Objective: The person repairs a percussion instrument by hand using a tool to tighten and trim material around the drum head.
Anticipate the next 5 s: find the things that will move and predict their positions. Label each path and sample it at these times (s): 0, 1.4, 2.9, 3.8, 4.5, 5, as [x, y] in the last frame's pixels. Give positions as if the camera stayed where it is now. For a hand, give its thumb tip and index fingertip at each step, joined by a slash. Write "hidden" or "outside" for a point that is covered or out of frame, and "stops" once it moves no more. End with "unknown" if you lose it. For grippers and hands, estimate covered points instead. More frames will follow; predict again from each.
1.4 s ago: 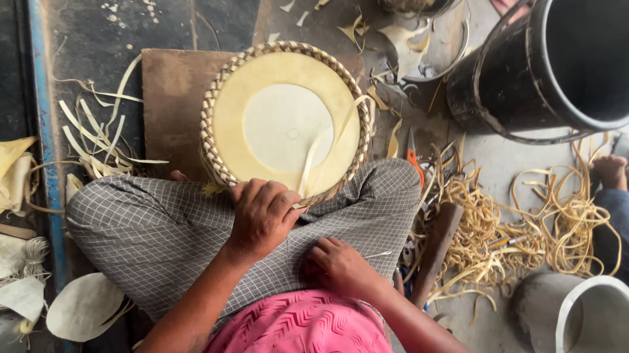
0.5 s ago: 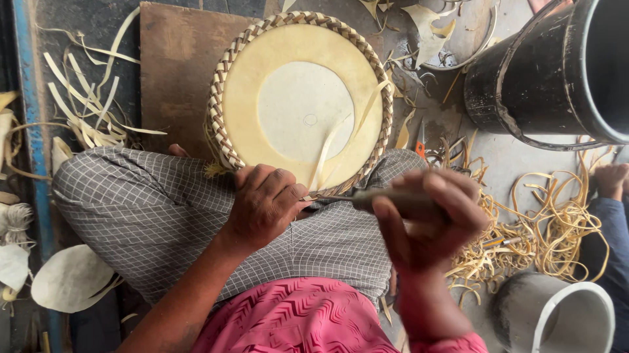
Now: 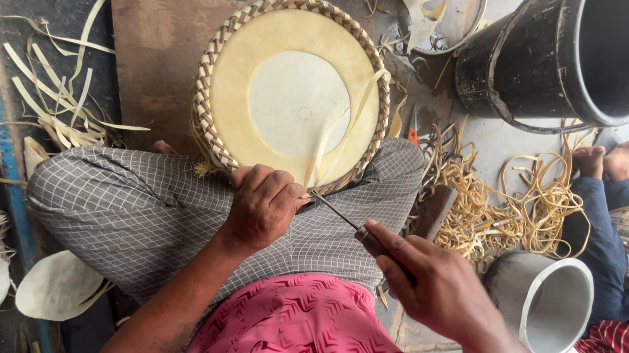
drum with braided rim: [292, 98] [302, 115] [299, 106] [299, 104] [302, 108] [291, 103]
wooden-handled awl: [371, 241] [331, 258] [321, 246] [364, 242] [333, 264] [369, 217]
short rawhide strip: [320, 149] [332, 175] [294, 176] [324, 200] [307, 209] [310, 206]
left hand: [305, 200]/[302, 194] [330, 209]/[336, 202] [299, 182]/[288, 183] [314, 193]/[304, 186] [293, 203]/[292, 185] [299, 201]/[294, 190]
right hand: [382, 265]/[373, 221] [357, 225]/[340, 215] [315, 243]/[305, 230] [353, 262]/[354, 242] [323, 221]/[322, 235] [360, 226]/[354, 195]

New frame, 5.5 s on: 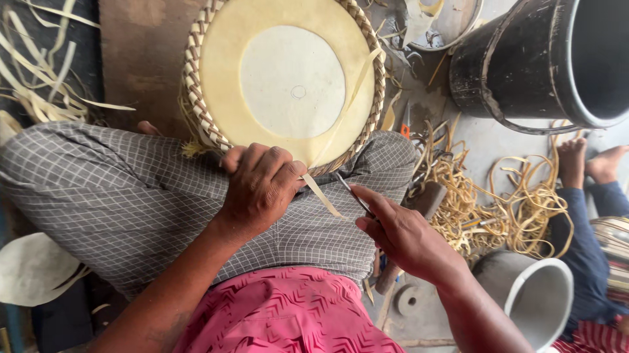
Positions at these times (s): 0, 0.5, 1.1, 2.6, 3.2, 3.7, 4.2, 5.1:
drum with braided rim: [287, 80] [282, 72] [281, 68] [312, 103] [312, 103] [312, 103] [312, 103] [302, 98]
wooden-handled awl: [368, 210] [350, 190] [341, 218] [339, 280] [339, 280] [339, 280] [339, 280] [321, 263]
long rawhide strip: [362, 76] [362, 76] [362, 76] [408, 162] [355, 202] [367, 162] [345, 162] [401, 185]
left hand: [305, 182]/[303, 170] [303, 177]/[306, 167] [301, 175]/[304, 170] [342, 193]/[346, 199] [356, 234]/[356, 219] [347, 227]/[340, 220] [344, 227]/[335, 223] [294, 171]/[285, 168]
right hand: [358, 223]/[355, 185] [353, 203]/[338, 178] [335, 203]/[324, 190] [423, 230]/[414, 227] [339, 231]/[342, 222] [347, 232]/[346, 221] [341, 216]/[342, 220] [314, 226]/[299, 214]

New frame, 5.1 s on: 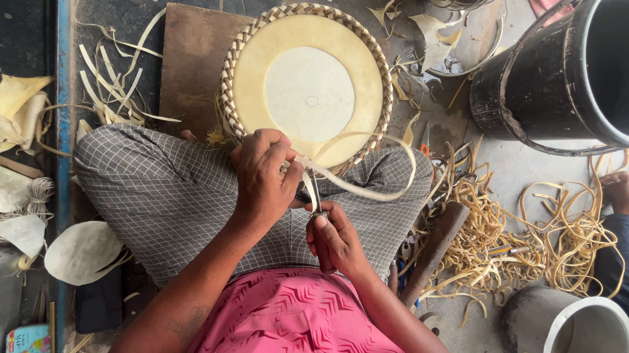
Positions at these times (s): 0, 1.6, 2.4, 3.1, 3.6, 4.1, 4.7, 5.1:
drum with braided rim: [307, 92] [310, 96] [310, 93] [308, 93] [313, 91] [309, 79] [303, 77] [299, 68]
wooden-handled awl: [321, 233] hidden [359, 233] [359, 233] [356, 244] [354, 249] [374, 157] [358, 139]
long rawhide strip: [405, 181] [415, 173] [382, 227] [371, 223] [335, 217] [350, 167] outside outside
short rawhide strip: [311, 191] [311, 191] [311, 191] [311, 191] [314, 200] [324, 162] [319, 23] [324, 59]
left hand: [303, 163]/[295, 160] [316, 171]/[310, 164] [310, 170]/[307, 156] [300, 177]/[310, 155] [297, 176]/[308, 159] [311, 127]/[305, 118] [323, 49]/[295, 61] [321, 52]/[301, 60]
right hand: [322, 219]/[309, 209] [354, 246]/[355, 213] [426, 290]/[426, 273] [325, 198]/[325, 211] [348, 233]/[353, 250] [362, 247]/[355, 234] [358, 174]/[370, 138] [349, 159]/[360, 125]

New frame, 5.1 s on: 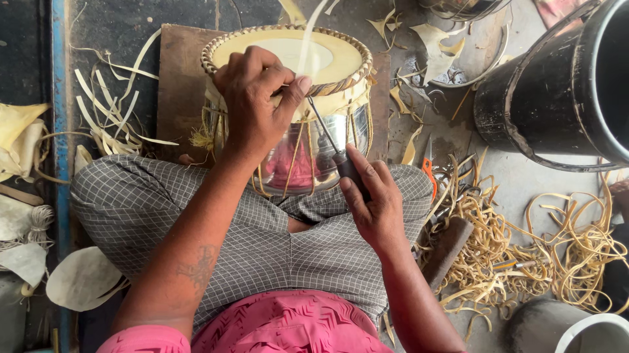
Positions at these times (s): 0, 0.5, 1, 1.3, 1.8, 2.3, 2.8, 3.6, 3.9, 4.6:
drum with braided rim: [288, 98] [286, 99] [300, 116] [303, 122] [307, 123] [303, 129] [306, 123] [304, 126] [305, 126] [297, 110]
wooden-handled awl: [346, 167] [329, 154] [331, 210] [331, 210] [331, 210] [332, 211] [326, 200] [322, 201] [331, 208] [357, 257]
long rawhide strip: [310, 29] [315, 28] [388, 62] stops
short rawhide strip: [312, 91] [320, 136] [329, 187] [333, 185] [327, 166] [314, 157] [310, 145] [317, 149] hidden hidden
left hand: [310, 82]/[292, 89] [305, 87]/[291, 94] [322, 152]/[322, 149] [327, 161]/[328, 161] [330, 164]/[309, 160] [321, 152]/[309, 150] [318, 146]/[306, 145] [324, 150]/[310, 149] [330, 160]/[318, 154] [316, 133]/[316, 126]
right hand: [342, 182]/[352, 149] [327, 168]/[340, 134] [348, 198]/[344, 184] [336, 200]/[331, 202] [342, 173]/[330, 152] [333, 196]/[348, 187] [312, 223]/[335, 196] [307, 225]/[335, 186] [320, 219]/[333, 190] [339, 248]/[347, 244]

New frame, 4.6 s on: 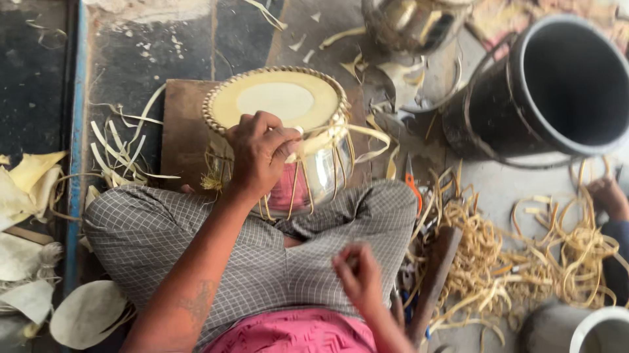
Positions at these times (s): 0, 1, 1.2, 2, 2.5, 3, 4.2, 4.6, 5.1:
drum with braided rim: [278, 129] [285, 129] [286, 136] [283, 120] [285, 116] [285, 128] [282, 145] stops
wooden-handled awl: [352, 263] [343, 189] [324, 199] [337, 188] [328, 194] [320, 203] [310, 229] stops
long rawhide strip: [375, 137] [375, 137] [375, 137] [375, 137] [375, 137] [283, 61] [384, 240] [311, 126] [300, 127]
left hand: [296, 147]/[296, 141] [305, 167]/[301, 158] [302, 162]/[304, 155] [301, 118]/[291, 126] [300, 123]/[295, 129] [303, 150]/[298, 153] [301, 186]/[303, 175] [309, 183]/[310, 169] [310, 191]/[316, 174]
right hand: [335, 256]/[342, 252] [330, 188]/[340, 187] [314, 198]/[323, 195] [340, 197]/[342, 172] [336, 199]/[333, 179] [316, 216]/[325, 187] [425, 296]/[423, 281] [354, 185]/[350, 181] [333, 207]/[334, 201]

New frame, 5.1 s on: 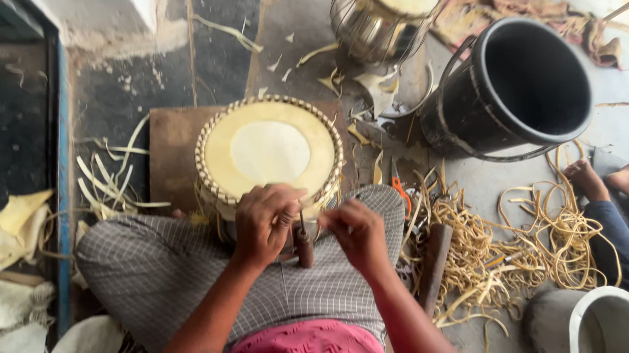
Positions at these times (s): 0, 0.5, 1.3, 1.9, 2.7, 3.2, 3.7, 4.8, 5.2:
drum with braided rim: [269, 165] [269, 160] [266, 158] [267, 158] [264, 146] [271, 144] [271, 152] [275, 154] [267, 154]
wooden-handled awl: [304, 244] [304, 244] [304, 244] [304, 244] [311, 236] [395, 275] [347, 233] [401, 226] [421, 174]
long rawhide strip: [282, 148] [279, 152] [261, 148] [266, 148] [255, 97] [296, 170] [316, 219] [348, 253] [348, 253]
left hand: [298, 206]/[302, 189] [298, 204]/[295, 200] [286, 200]/[281, 199] [291, 201]/[286, 203] [293, 169]/[288, 164] [293, 162]/[295, 155] [298, 197]/[287, 191] [297, 224]/[298, 224] [284, 212]/[281, 203]
right hand: [323, 220]/[323, 214] [308, 206]/[316, 178] [312, 200]/[313, 183] [302, 202]/[302, 193] [302, 228]/[295, 204] [369, 260]/[378, 264] [332, 235]/[344, 238] [401, 229]/[403, 219] [444, 155]/[449, 132]

